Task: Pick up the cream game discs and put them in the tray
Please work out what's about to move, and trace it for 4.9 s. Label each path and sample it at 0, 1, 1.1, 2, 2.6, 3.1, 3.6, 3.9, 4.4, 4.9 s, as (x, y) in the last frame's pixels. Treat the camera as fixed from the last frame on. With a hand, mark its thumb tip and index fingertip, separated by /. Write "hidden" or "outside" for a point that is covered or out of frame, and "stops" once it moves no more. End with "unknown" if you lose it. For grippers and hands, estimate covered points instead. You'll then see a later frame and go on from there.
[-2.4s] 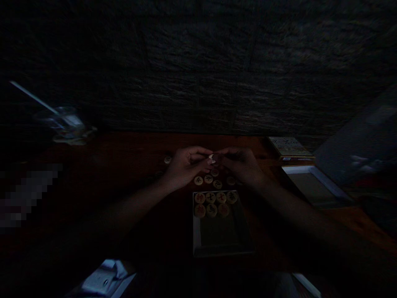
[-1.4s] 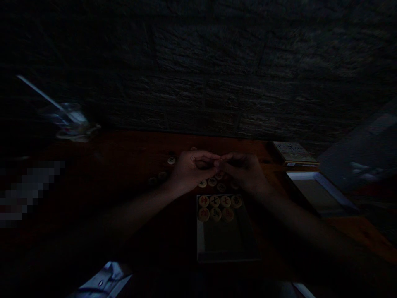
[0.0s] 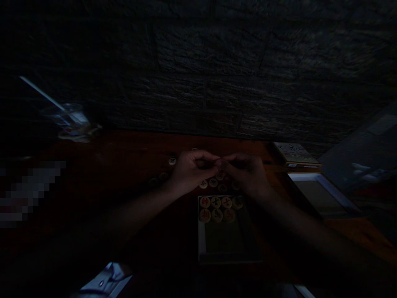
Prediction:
left hand: (223, 168)/(221, 162) (220, 160)/(219, 151) (219, 159)/(219, 151) (223, 166)/(218, 159) (220, 159)/(214, 159) (222, 161)/(214, 159) (222, 161)/(221, 166) (223, 161)/(222, 167) (222, 162)/(223, 165) (221, 162)/(221, 163)
right hand: (216, 163)/(218, 165) (219, 161)/(216, 154) (220, 160)/(216, 154) (218, 160)/(215, 162) (214, 169)/(214, 156) (216, 170)/(212, 156) (216, 169)/(214, 155) (216, 171)/(213, 156) stops

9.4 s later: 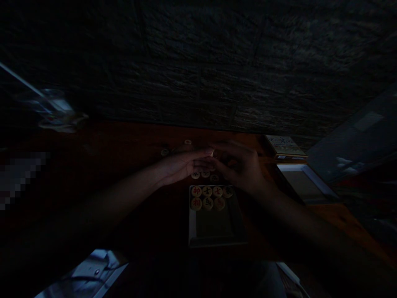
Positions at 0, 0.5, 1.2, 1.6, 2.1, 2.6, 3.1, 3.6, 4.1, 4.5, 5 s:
left hand: (213, 151)/(215, 154) (213, 151)/(214, 154) (215, 154)/(215, 155) (214, 151)/(215, 150) (213, 154)/(212, 144) (214, 155)/(213, 146) (212, 148)/(214, 144) (217, 161)/(217, 149) (212, 150)/(216, 144) (211, 151)/(217, 145) (215, 158)/(217, 145)
right hand: (210, 161)/(206, 146) (210, 160)/(207, 146) (210, 161)/(207, 151) (216, 158)/(210, 148) (211, 153)/(212, 147) (210, 151)/(211, 149) (213, 148)/(210, 152) (209, 153)/(211, 156) (211, 152)/(210, 151) (211, 151)/(210, 154) (212, 149)/(212, 155)

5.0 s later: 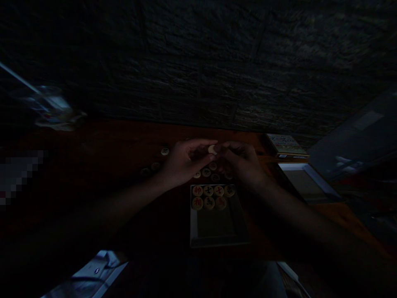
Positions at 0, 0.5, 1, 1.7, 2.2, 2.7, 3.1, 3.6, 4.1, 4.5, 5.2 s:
cream game disc: (212, 150) (213, 148) (213, 148) (214, 147) (214, 149) (216, 149) (214, 150) (213, 148) (211, 150) (214, 151) (228, 175)
left hand: (217, 157)/(219, 144) (214, 152)/(218, 142) (212, 152)/(214, 147) (214, 151)/(212, 142) (211, 152)/(213, 136) (213, 150)/(214, 140) (212, 146)/(214, 141) (209, 148)/(215, 137) (207, 152)/(216, 138) (212, 152)/(212, 138) (217, 157)/(219, 159)
right hand: (214, 147)/(213, 154) (215, 148)/(213, 147) (213, 153)/(215, 146) (215, 151)/(216, 143) (211, 155)/(211, 143) (213, 155)/(212, 148) (216, 155)/(212, 147) (221, 150)/(211, 146) (215, 154)/(210, 147) (213, 158)/(212, 147) (238, 182)/(226, 172)

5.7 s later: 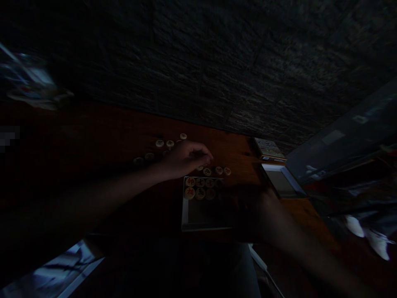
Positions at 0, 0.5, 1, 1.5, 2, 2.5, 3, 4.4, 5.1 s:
cream game disc: hidden hidden hidden (167, 154) (167, 154) (167, 154) (167, 153) (206, 146) (204, 145)
left hand: (212, 159)/(214, 162) (213, 160)/(214, 164) (200, 132)/(203, 137) (169, 107)/(172, 109) (161, 151)/(162, 147) (169, 154)/(169, 151) (173, 158)/(172, 153) (208, 150)/(208, 142) (210, 152)/(208, 141)
right hand: (236, 203)/(219, 200) (234, 203)/(216, 197) (233, 189)/(227, 188) (218, 137)/(213, 137) (218, 144)/(213, 142) (218, 144)/(213, 142) (217, 145)/(211, 142) (204, 142)/(203, 149) (203, 143)/(200, 146)

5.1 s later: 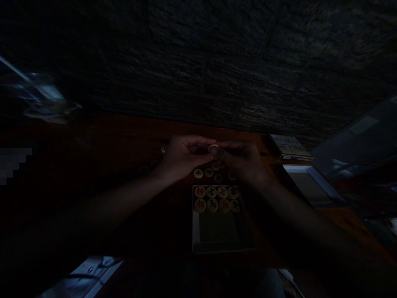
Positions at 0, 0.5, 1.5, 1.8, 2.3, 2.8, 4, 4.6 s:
left hand: (220, 156)/(217, 143) (220, 154)/(219, 146) (218, 150)/(216, 138) (214, 141)/(215, 138) (216, 142)/(215, 141) (218, 143)/(217, 149) (219, 145)/(218, 152) (218, 142)/(218, 152)
right hand: (212, 148)/(208, 150) (212, 148)/(211, 151) (214, 145)/(208, 144) (216, 142)/(210, 147) (213, 152)/(214, 142) (213, 154)/(211, 138) stops

